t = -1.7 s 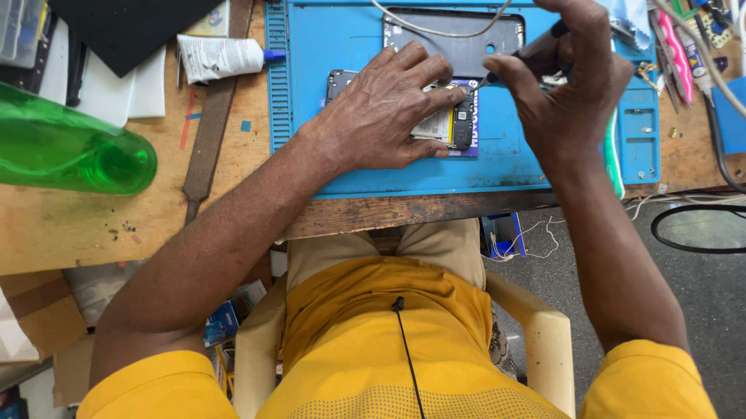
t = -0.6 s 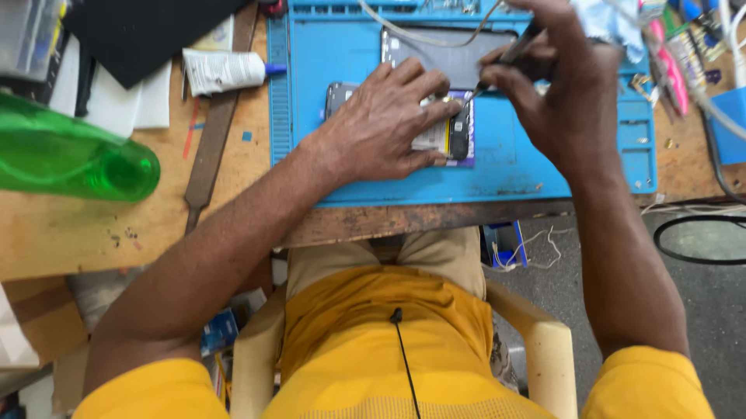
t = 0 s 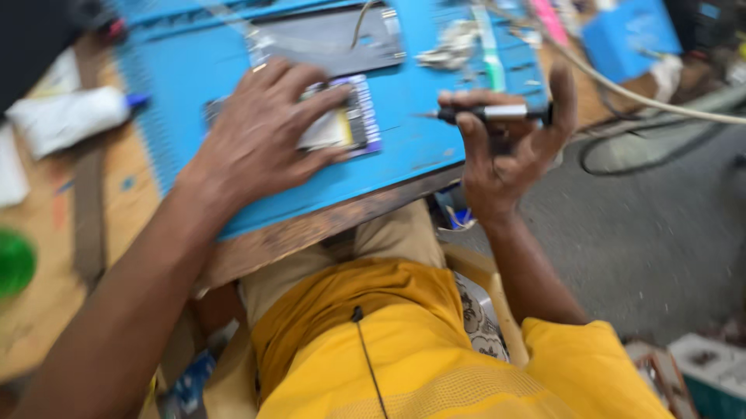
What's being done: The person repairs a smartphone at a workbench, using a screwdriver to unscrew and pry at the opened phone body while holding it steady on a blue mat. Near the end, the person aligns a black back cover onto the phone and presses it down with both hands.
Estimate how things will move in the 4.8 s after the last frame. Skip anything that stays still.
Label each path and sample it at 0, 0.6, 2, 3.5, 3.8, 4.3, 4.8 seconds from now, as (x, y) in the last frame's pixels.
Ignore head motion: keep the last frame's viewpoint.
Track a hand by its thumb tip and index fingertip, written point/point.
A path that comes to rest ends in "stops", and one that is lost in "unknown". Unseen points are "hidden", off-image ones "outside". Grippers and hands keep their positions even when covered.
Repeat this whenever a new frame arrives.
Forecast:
black and silver precision screwdriver: (490, 113) (615, 139) (459, 109) (426, 106) (424, 107) (460, 91) (402, 91)
opened smartphone body with exposed battery: (305, 123) (296, 127) (280, 121) (298, 120) (306, 117) (304, 123) (304, 123)
left hand: (343, 160)/(346, 92) (334, 170)/(329, 93) (375, 147)/(368, 136) (270, 82)/(266, 78) (343, 161)/(339, 142) (318, 118)/(310, 122) (271, 77)/(285, 112)
right hand: (472, 112)/(564, 77) (605, 129)/(683, 130) (450, 105)/(509, 69) (413, 130)/(457, 78) (404, 118)/(457, 69) (442, 101)/(529, 66) (390, 90)/(462, 39)

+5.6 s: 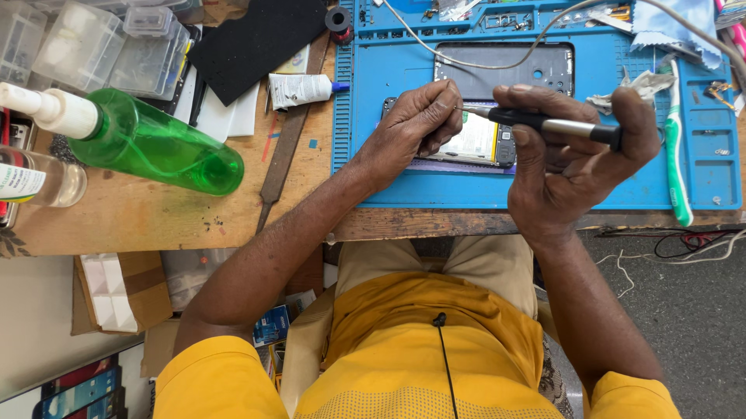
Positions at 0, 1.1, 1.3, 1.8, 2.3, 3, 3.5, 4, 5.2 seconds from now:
black and silver precision screwdriver: (550, 125) (589, 80) (583, 80) (546, 67) (545, 67) (544, 67) (542, 67) (528, 89) outside
opened smartphone body with exposed battery: (457, 135) (459, 136) (461, 135) (461, 135) (460, 135) (461, 137) (461, 135) (464, 131) (443, 130)
left hand: (449, 88)/(453, 124) (473, 174)/(488, 123) (473, 173)/(488, 124) (472, 173)/(488, 123) (471, 170)/(488, 124) (471, 171)/(488, 126) (474, 171)/(488, 125) (460, 134)/(491, 114) (436, 172)/(455, 126)
right hand: (519, 126)/(616, 105) (557, 97)/(633, 48) (554, 88)/(628, 45) (529, 77)/(560, 35) unknown

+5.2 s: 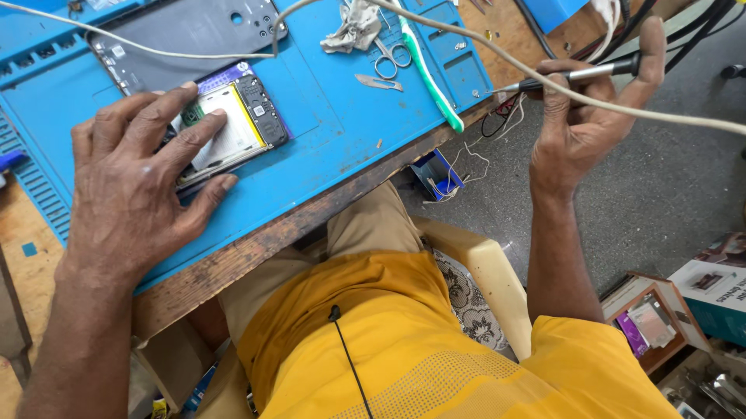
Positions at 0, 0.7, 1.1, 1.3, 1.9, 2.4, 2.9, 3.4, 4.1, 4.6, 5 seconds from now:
black and silver precision screwdriver: (574, 77) (576, 75) (501, 75) (486, 80) (441, 89) (373, 116) (346, 118) (342, 129) (351, 136) (377, 80) (369, 67)
left hand: (230, 184)/(213, 126) (229, 183)/(200, 122) (265, 158)/(254, 159) (334, 158)/(324, 143) (317, 147)/(317, 139) (210, 186)/(215, 168) (209, 187)/(198, 165) (207, 189)/(199, 164) (242, 189)/(232, 169) (261, 175)/(249, 140) (266, 179)/(257, 138)
right hand: (556, 78)/(648, 52) (559, 76)/(655, 47) (498, 78)/(575, 44) (482, 77)/(573, 53) (428, 110)/(516, 60) (362, 135)/(422, 86) (337, 130)/(389, 87) (334, 137)/(381, 88) (351, 136)/(399, 93) (370, 97)/(432, 32) (364, 81)/(423, 14)

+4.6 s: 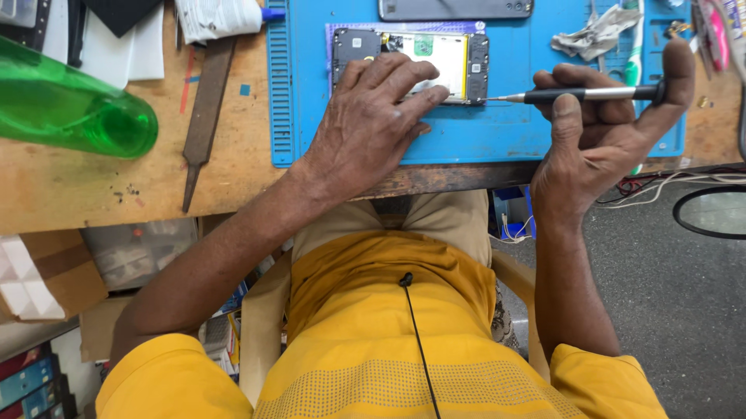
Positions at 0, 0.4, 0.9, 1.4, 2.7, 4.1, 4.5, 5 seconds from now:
black and silver precision screwdriver: (577, 94) (577, 80) (576, 92) (575, 90) (534, 59) (538, 60) (581, 120) (483, 67)
left hand: (428, 126)/(441, 93) (426, 133)/(445, 94) (431, 133)/(449, 94) (432, 133)/(451, 91) (431, 109)/(464, 67) (435, 114)/(468, 67) (350, 118)/(338, 16) (357, 110)/(350, 32)
right hand: (559, 107)/(666, 74) (562, 91)/(666, 54) (560, 105)/(657, 67) (559, 101)/(652, 65) (501, 69)/(559, 12) (509, 86)/(559, 27) (558, 116)/(575, 106) (454, 76)/(533, 11)

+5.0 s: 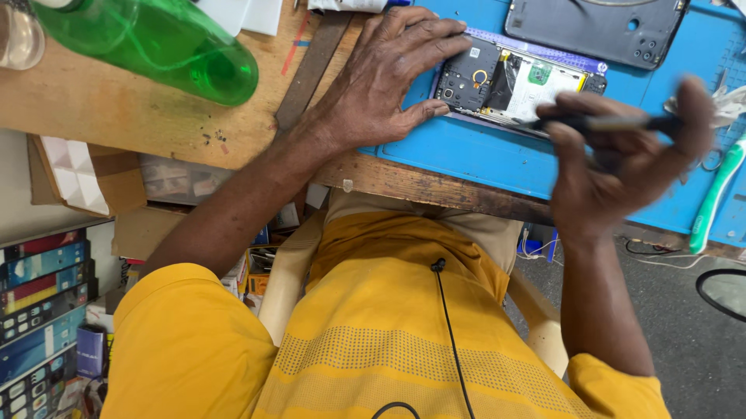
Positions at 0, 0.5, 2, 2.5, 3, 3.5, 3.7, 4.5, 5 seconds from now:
black and silver precision screwdriver: (597, 123) (529, 92) (503, 63) (505, 63) (502, 58) (547, 66) (570, 56) (623, 159) (622, 154)
left hand: (441, 112)/(465, 37) (447, 107)/(466, 38) (482, 93)/(514, 11) (482, 95)/(518, 10) (483, 92)/(514, 7) (455, 63)/(463, 51) (468, 96)/(466, 80) (433, 42)/(422, 33) outside
right hand: (559, 117)/(678, 95) (497, 92)/(574, 49) (489, 83)/(510, 31) (491, 83)/(517, 22) (488, 81)/(526, 17) (516, 83)/(626, 25) (540, 63)/outside (606, 156)/(711, 154) (609, 153)/(705, 141)

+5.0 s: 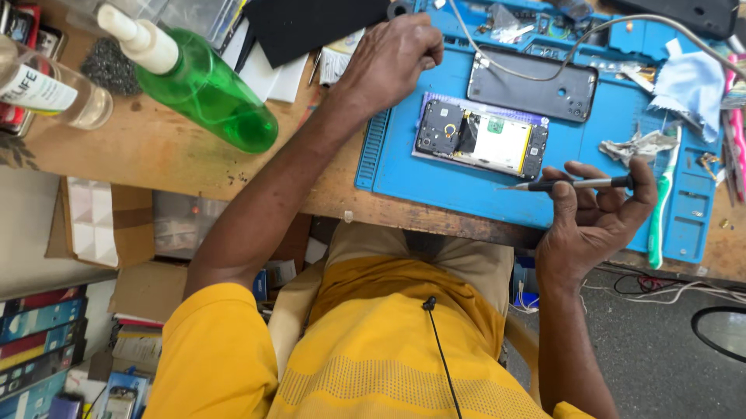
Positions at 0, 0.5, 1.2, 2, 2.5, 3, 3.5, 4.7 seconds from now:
black and silver precision screwdriver: (571, 185) (513, 135) (500, 136) (480, 137) (464, 123) (466, 126) (468, 125) (608, 185)
left hand: (433, 59)/(432, 59) (433, 130)/(444, 110) (439, 144)/(444, 123) (434, 159)/(446, 124) (427, 159)/(436, 94) (425, 156)/(438, 98) (425, 157)/(438, 99) (431, 157)/(447, 75)
right hand: (562, 185)/(629, 170) (498, 138)/(557, 114) (489, 137)/(537, 113) (458, 140)/(489, 105) (444, 143)/(455, 99) (444, 138)/(456, 101) (440, 136)/(455, 87) (497, 184)/(514, 143)

